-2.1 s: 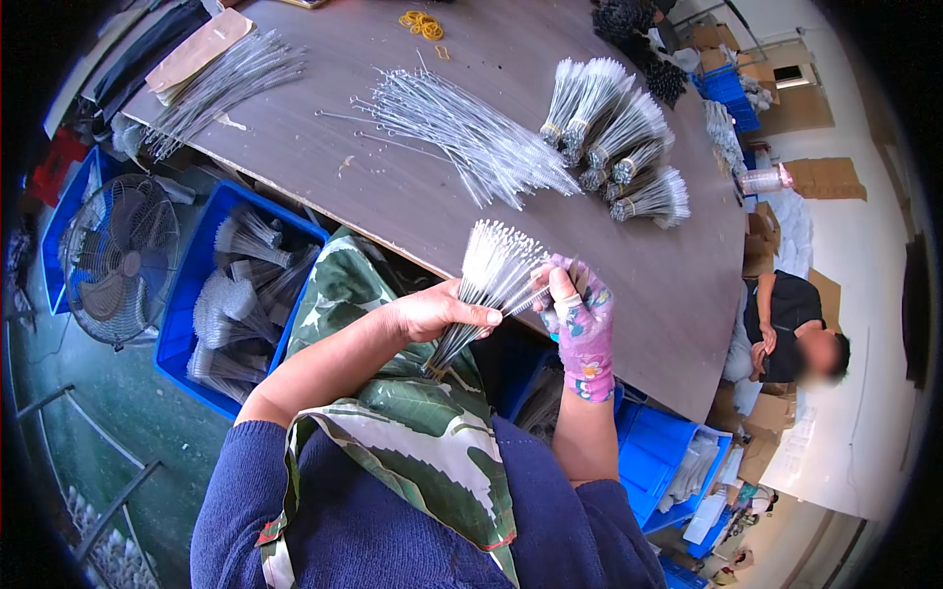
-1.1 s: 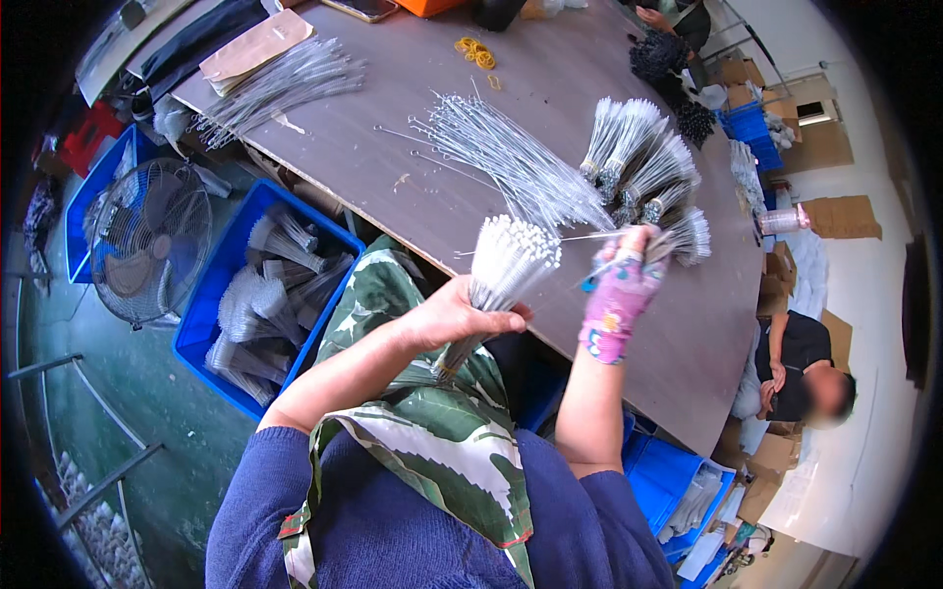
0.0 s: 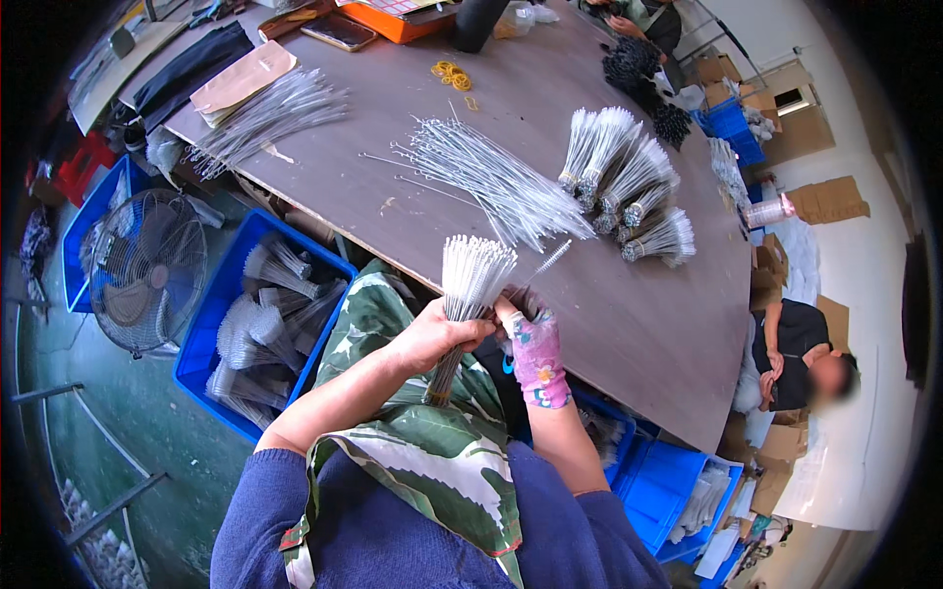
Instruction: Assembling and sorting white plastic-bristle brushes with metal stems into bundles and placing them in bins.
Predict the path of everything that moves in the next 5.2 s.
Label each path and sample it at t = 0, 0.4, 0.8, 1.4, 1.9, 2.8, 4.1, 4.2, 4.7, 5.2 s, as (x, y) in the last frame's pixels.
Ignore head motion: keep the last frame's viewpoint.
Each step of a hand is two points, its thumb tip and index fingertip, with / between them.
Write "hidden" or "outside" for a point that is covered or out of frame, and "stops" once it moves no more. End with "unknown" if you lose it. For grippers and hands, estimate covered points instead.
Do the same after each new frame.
bundle of white-bristle brushes: (464, 302) (463, 307) (468, 308) (461, 307) (462, 318) (450, 320) (489, 329) (491, 330) (485, 334) (478, 342)
small teal-handled snips: (519, 327) (568, 330) hidden hidden hidden hidden (532, 352) (535, 353) (540, 357) (532, 370)
single wire-stem brush: (530, 280) (574, 304) (545, 303) (533, 318) hidden hidden hidden hidden hidden hidden
left hand: (492, 329)/(494, 321) (483, 311)/(492, 307) (485, 303)/(500, 308) (479, 302)/(486, 308) (461, 302)/(485, 315) (463, 307)/(473, 314) (490, 361)/(491, 342) (496, 363)/(496, 343) (491, 368)/(496, 348) (481, 368)/(489, 339)
right hand: (499, 294)/(494, 295) (583, 292)/(571, 290) (528, 309)/(518, 307) (512, 325)/(507, 322) (467, 345)/(472, 345) (458, 350)/(459, 342) (492, 355)/(519, 327) (494, 354)/(522, 330) (507, 352)/(529, 333) (516, 365)/(525, 331)

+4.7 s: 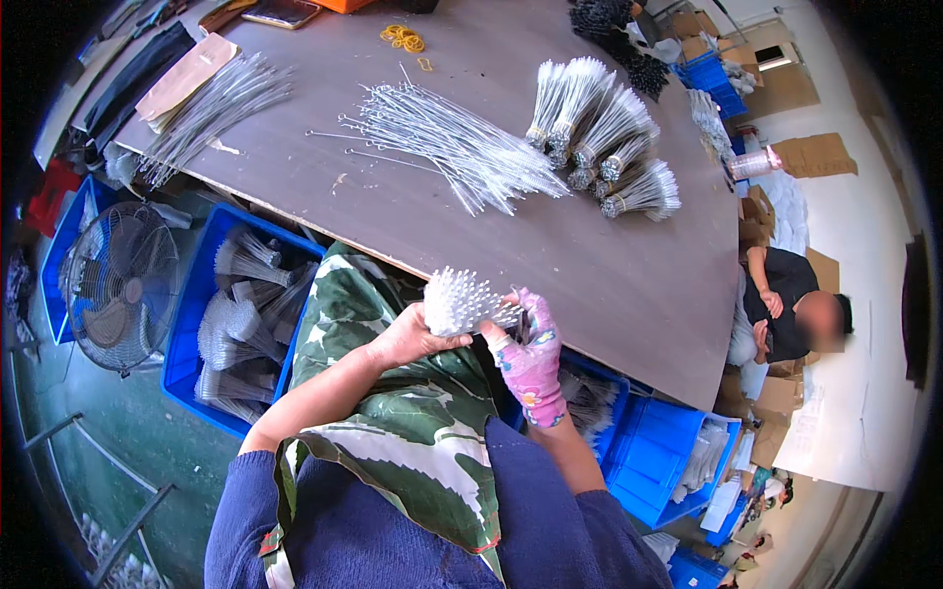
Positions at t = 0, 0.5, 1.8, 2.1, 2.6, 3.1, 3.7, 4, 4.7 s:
bundle of white-bristle brushes: (461, 305) (455, 313) (460, 336) (461, 338) (466, 335) (463, 327) (457, 310) (460, 303) (455, 302)
small teal-handled snips: (522, 325) (513, 340) hidden hidden (553, 354) (525, 328) (522, 306) (527, 302) (526, 315)
left hand: (471, 340)/(475, 318) (461, 340)/(467, 308) (453, 333)/(463, 311) (447, 331)/(465, 310) (455, 342)/(465, 319) (462, 342)/(468, 308) stops
right hand: (485, 323)/(507, 300) (497, 336)/(502, 299) (520, 348)/(520, 370) (515, 351)/(519, 367) (555, 334)/(538, 344) (487, 345)/(495, 309) (491, 318)/(494, 291) (494, 311)/(501, 290) (489, 321)/(503, 305)

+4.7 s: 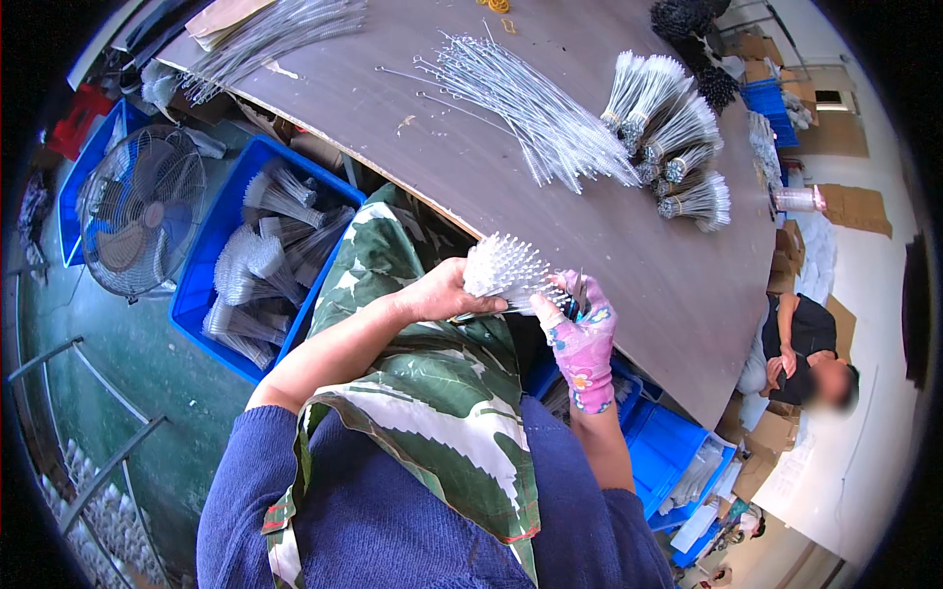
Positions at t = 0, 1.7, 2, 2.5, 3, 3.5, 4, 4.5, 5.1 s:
bundle of white-bristle brushes: (504, 272) (492, 295) (485, 293) (491, 298) stops
small teal-handled snips: (576, 299) (553, 326) (585, 307) (552, 332) (545, 335) (565, 335) (557, 331) (553, 334) (550, 342)
left hand: (503, 308)/(511, 285) (487, 305)/(499, 277) (485, 300)/(497, 278) (483, 303)/(492, 277) (485, 302)/(494, 280) (482, 309)/(489, 294) stops
right hand: (538, 299)/(554, 284) (526, 333)/(541, 293) (584, 308)/(566, 293) (556, 331)/(551, 350) (548, 329)/(546, 352) (575, 327)/(565, 354) (565, 324)/(555, 353) (562, 327)/(553, 354) (560, 334)/(551, 363)

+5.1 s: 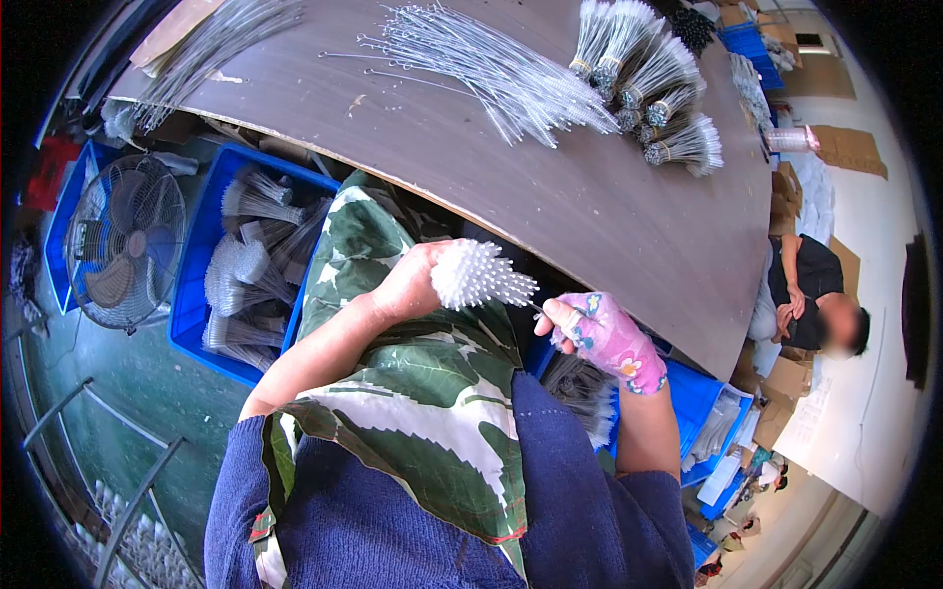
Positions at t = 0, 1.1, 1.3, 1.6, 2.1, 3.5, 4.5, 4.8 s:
bundle of white-bristle brushes: (474, 275) (478, 275) (477, 273) (470, 265) (470, 261) (462, 266) stops
small teal-handled snips: (541, 311) (540, 311) (537, 307) (550, 308) (544, 288) (502, 277) (494, 296) (494, 296)
left hand: (468, 283)/(478, 268) (469, 286)/(475, 265) (467, 283)/(475, 265) (458, 280)/(470, 265) (462, 277)/(473, 261) (460, 290)/(466, 264) (454, 267)/(458, 247) (454, 270)/(455, 251)
right hand: (550, 301)/(545, 332) (545, 305)/(549, 336) (542, 305)/(546, 332) (559, 299)/(559, 331) (551, 285)/(549, 312) (461, 302)/(470, 218) (505, 291)/(492, 315) (499, 291)/(489, 317)

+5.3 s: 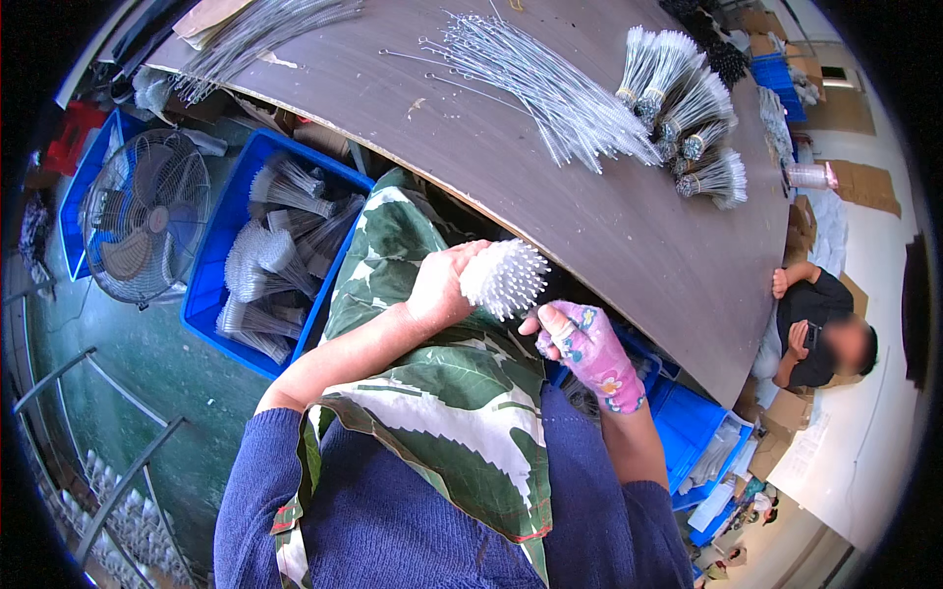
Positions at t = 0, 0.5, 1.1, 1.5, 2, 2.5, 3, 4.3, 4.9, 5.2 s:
bundle of white-bristle brushes: (501, 278) (502, 276) (504, 285) (502, 282) (501, 285) (504, 275) (503, 269) (511, 244) (557, 242) (561, 261)
small teal-handled snips: (536, 312) (537, 312) (535, 320) (527, 332) (522, 329) (524, 333) (585, 304) (595, 252) (654, 246) (651, 280)
left hand: (490, 281)/(496, 257) (493, 286)/(499, 255) (492, 290)/(498, 258) (492, 284)/(498, 251) (490, 279)/(497, 254) (489, 286)/(495, 253) (500, 283)/(508, 261) (487, 268)/(500, 234) (568, 264)/(572, 250) (575, 293)/(575, 274)
right hand: (544, 310)/(530, 334) (545, 308)/(530, 333) (542, 317)/(531, 340) (541, 321)/(522, 352) (528, 322)/(520, 344) (540, 322)/(519, 351) (565, 312)/(563, 297) (553, 265)/(573, 248) (619, 241)/(631, 212) (634, 262)/(645, 257)

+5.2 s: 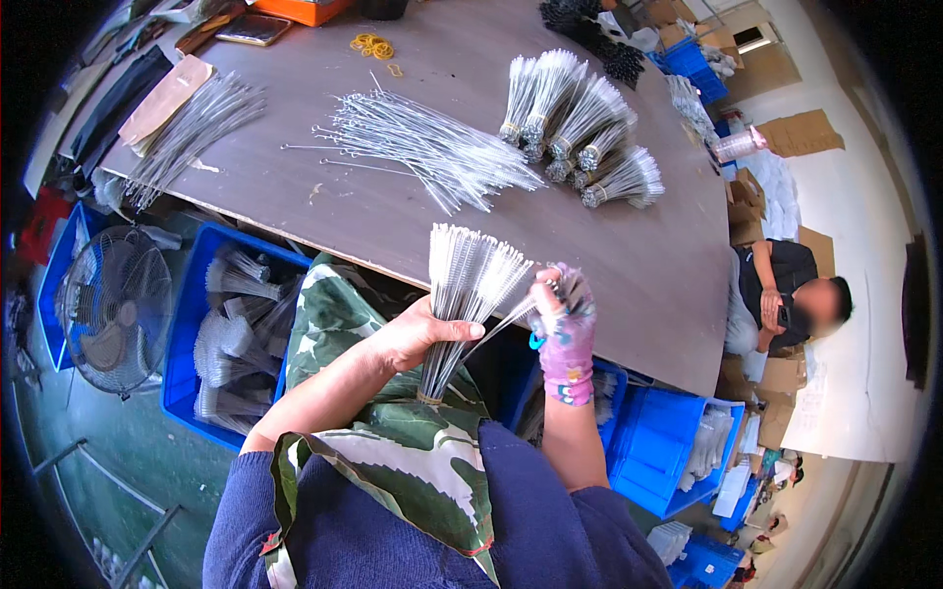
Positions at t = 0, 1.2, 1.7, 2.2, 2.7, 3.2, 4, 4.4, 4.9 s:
bundle of white-bristle brushes: (464, 302) (472, 309) (481, 310) (469, 307) (469, 309) (461, 319) (478, 322) (474, 322) (467, 322)
small teal-handled snips: (557, 297) (566, 315) (564, 303) (579, 310) (555, 275) (583, 305) (552, 261) (558, 267) (551, 277)
left hand: (481, 328)/(483, 311) (490, 343)/(491, 318) (495, 340)/(500, 318) (484, 336)/(491, 317) (490, 342)/(496, 317) (464, 308)/(479, 308) (476, 317)/(485, 310) (466, 313)/(478, 319) (463, 313)/(472, 306)
right hand: (534, 285)/(546, 277) (548, 309)/(555, 278) (538, 296)/(558, 277) (550, 302)/(578, 301) (520, 280)/(532, 272) (553, 314)/(576, 300) (519, 285)/(526, 261) (524, 288)/(530, 271) (518, 299)/(526, 282)

